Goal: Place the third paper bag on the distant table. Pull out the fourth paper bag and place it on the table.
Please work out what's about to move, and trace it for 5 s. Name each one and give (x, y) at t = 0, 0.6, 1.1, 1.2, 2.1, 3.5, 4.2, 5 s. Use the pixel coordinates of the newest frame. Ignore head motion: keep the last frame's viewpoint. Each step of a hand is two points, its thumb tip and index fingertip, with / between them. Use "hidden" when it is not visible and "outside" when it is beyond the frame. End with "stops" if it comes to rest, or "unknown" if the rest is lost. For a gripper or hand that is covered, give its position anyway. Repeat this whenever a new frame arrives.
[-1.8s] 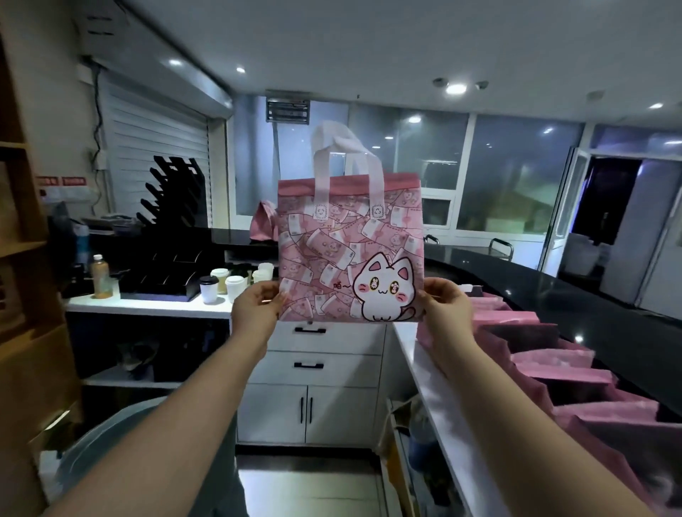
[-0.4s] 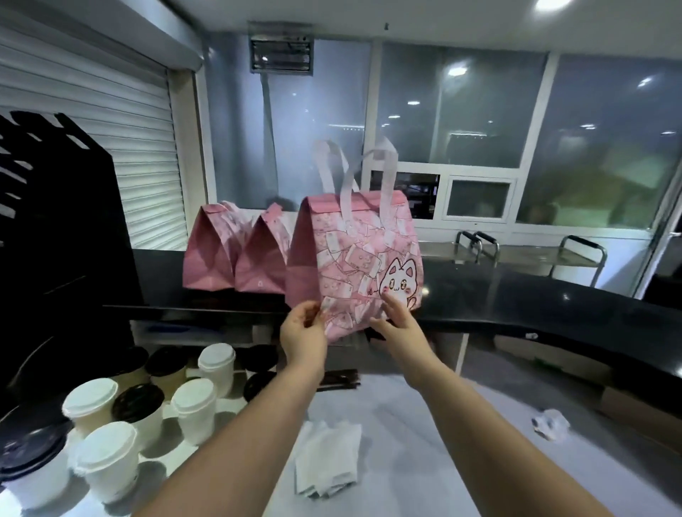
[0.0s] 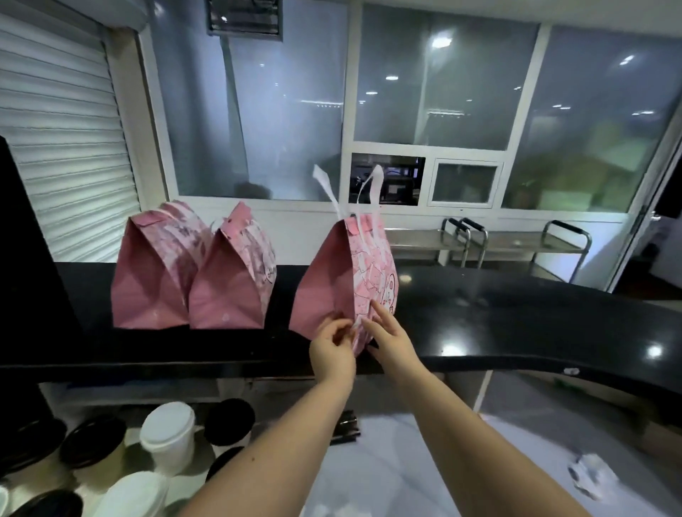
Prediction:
pink cat-print bag with folded top: (346, 282) (346, 279) (326, 275) (311, 273) (318, 279) hidden hidden hidden
left hand: (350, 331)/(355, 323) (320, 304)/(315, 285) (293, 321)/(291, 320) (280, 317)/(279, 317) (447, 347)/(448, 327) unknown
right hand: (360, 322)/(367, 300) (347, 296)/(363, 278) (342, 312)/(346, 293) (332, 308)/(332, 290) (482, 355)/(476, 335) unknown

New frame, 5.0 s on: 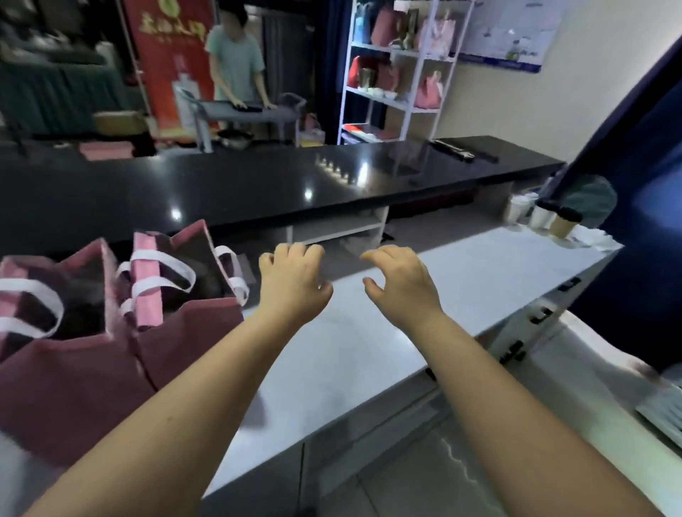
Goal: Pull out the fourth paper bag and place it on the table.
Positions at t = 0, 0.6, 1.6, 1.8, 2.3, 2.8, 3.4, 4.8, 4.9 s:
open pink cat-print bag: (190, 309) (200, 319) (258, 306) (258, 305) (329, 284) (460, 266) (615, 280) (538, 210) (539, 210)
left hand: (325, 276)/(316, 255) (220, 263)/(208, 271) (237, 332)/(218, 325) (231, 342)/(227, 330) (290, 291)/(295, 288) (422, 253)/(426, 254) (584, 260)/(593, 260) (534, 204)/(530, 194) (543, 193)/(539, 183)
right hand: (369, 278)/(365, 257) (251, 268)/(224, 252) (296, 254)/(292, 231) (299, 255)/(300, 249) (379, 240)/(382, 236) (517, 248)/(521, 241) (680, 275)/outside (566, 191)/(568, 183) (566, 188)/(565, 182)

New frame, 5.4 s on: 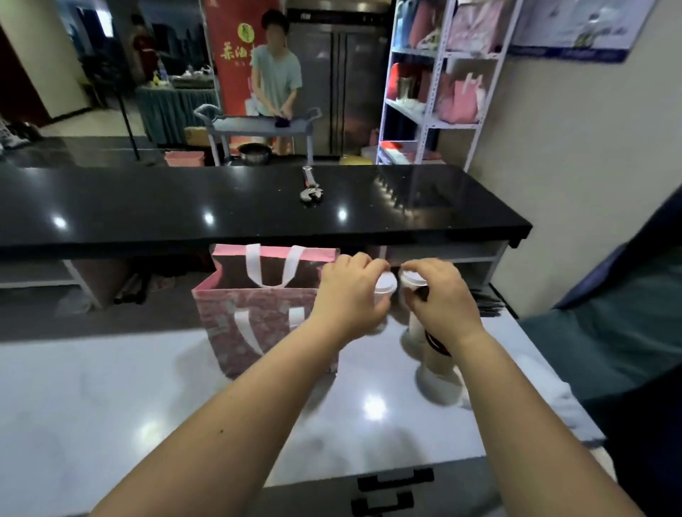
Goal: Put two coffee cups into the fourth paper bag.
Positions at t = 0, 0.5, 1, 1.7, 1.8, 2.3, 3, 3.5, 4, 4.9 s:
brown coffee cup with black lid: (439, 355) (439, 341) (420, 279) (257, 233) (252, 233) (239, 245) (260, 292) (254, 306) hidden hidden
left hand: (387, 292)/(385, 265) (416, 338)/(413, 315) (379, 263)/(380, 236) (223, 262)/(229, 256) (226, 270)/(233, 262) (237, 303)/(247, 240) (231, 344)/(238, 248) (234, 339)/(234, 242) (240, 330)/(241, 239) (305, 234)/(309, 219)
right hand: (405, 290)/(403, 270) (426, 345)/(451, 321) (412, 288)/(423, 251) (239, 238)/(242, 188) (233, 236)/(238, 190) (217, 252)/(228, 210) (233, 310)/(249, 268) (237, 324)/(244, 275) (251, 339)/(247, 303) (326, 247)/(325, 238)

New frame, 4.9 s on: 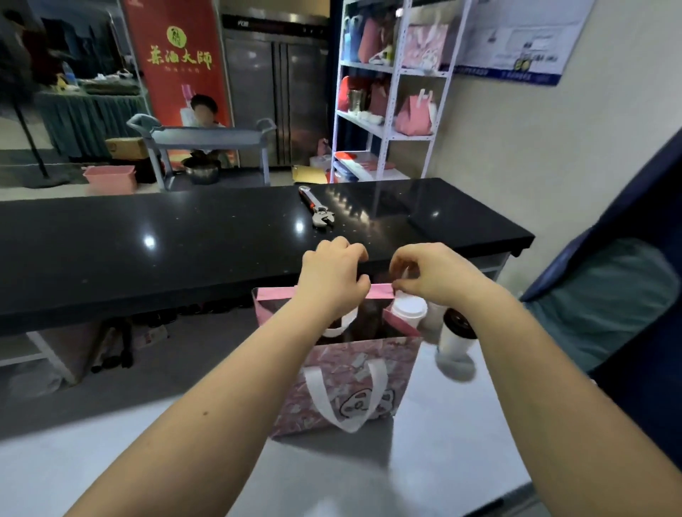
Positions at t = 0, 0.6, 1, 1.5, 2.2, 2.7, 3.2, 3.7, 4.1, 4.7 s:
white coffee cup with black lid: (457, 334) (457, 334) (441, 337) (438, 337) (436, 273) (372, 282) (375, 329) (358, 345) (362, 354) hidden
left hand: (372, 272)/(369, 255) (478, 327)/(475, 312) (452, 344)/(442, 317) (441, 337)/(432, 309) (403, 284)/(400, 257) (329, 332)/(326, 308) (344, 384)/(328, 282) (360, 387)/(340, 285) (360, 377)/(332, 285) (358, 390)/(331, 289)
right hand: (400, 285)/(396, 276) (508, 329)/(501, 310) (480, 349)/(478, 316) (464, 342)/(465, 305) (461, 290)/(468, 233) (373, 292)/(376, 236) (374, 350)/(349, 301) (360, 352)/(336, 302) (367, 368)/(348, 322) (345, 377)/(343, 336)

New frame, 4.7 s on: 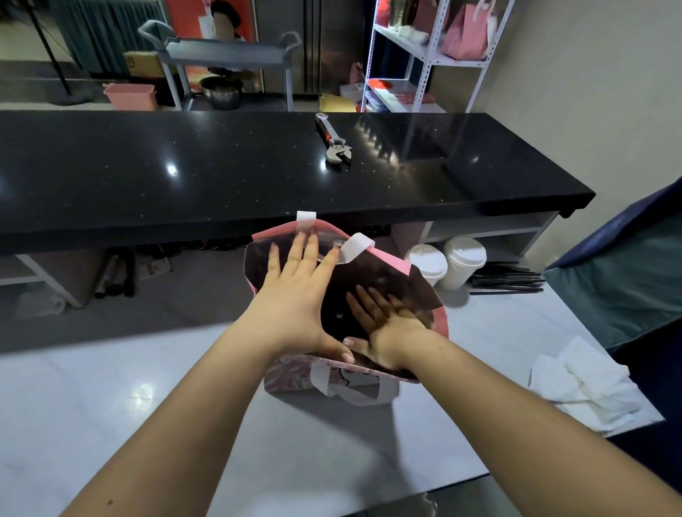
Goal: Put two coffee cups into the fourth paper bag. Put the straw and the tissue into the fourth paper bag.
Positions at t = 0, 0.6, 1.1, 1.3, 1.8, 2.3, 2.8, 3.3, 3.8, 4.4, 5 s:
open pink cat-print bag: (343, 314) (327, 314) (327, 314) (327, 314) (327, 314) (327, 314) (327, 314) (327, 314) (327, 314) (327, 314) (338, 316)
wrapped black straw: hidden hidden hidden hidden hidden (510, 286) (510, 285) (505, 285) (513, 271) (507, 190) (325, 234)
left hand: (354, 355)/(337, 238) (370, 262)/(364, 233) (522, 260)/(521, 244) (547, 292)/(549, 274) (517, 309)/(515, 291) (487, 296)/(481, 284) (483, 296)/(478, 284) (482, 299)/(476, 287) (490, 292)/(483, 278) (462, 216)/(462, 194) (299, 307)/(301, 254)
right hand: (346, 334)/(349, 290) (396, 276)/(385, 258) (552, 309)/(552, 284) (570, 326)/(573, 302) (558, 309)/(547, 298) (509, 295)/(505, 294) (514, 297)/(514, 293) (514, 289)/(505, 284) (517, 271)/(515, 271) (513, 195)/(519, 201) (333, 235)/(334, 238)

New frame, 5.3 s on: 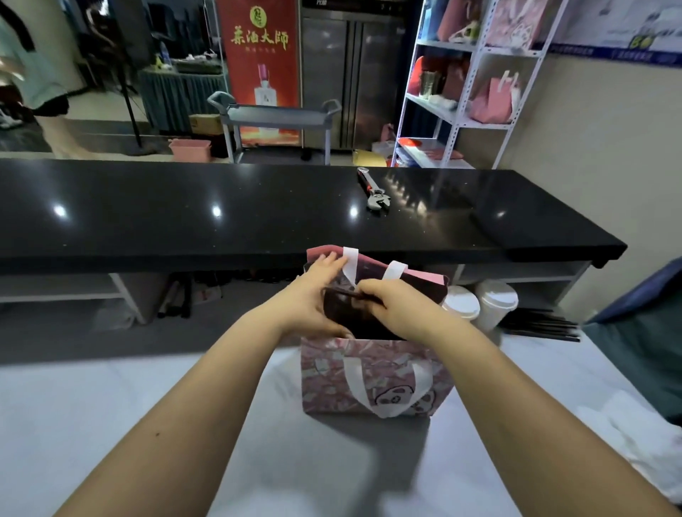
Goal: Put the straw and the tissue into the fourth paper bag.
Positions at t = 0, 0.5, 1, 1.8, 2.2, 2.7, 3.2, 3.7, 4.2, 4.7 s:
white tissue: (639, 435) (639, 435) (639, 435) (639, 435) (651, 440) (647, 431) (671, 408) (526, 287) (383, 287) (365, 304)
left hand: (351, 336)/(346, 256) (353, 294)/(351, 264) (488, 307)/(486, 292) (604, 452)/(593, 435) (605, 444)/(592, 428) (616, 447)/(606, 426) (603, 371)/(595, 346) (479, 288)/(476, 262) (332, 300)/(339, 276) (346, 332)/(345, 264)
right hand: (368, 301)/(357, 301) (388, 318)/(385, 299) (514, 315)/(506, 303) (671, 465)/(667, 450) (657, 456)/(659, 449) (656, 440)/(648, 438) outside (569, 301)/(557, 303) (404, 279)/(394, 277) (391, 296)/(377, 291)

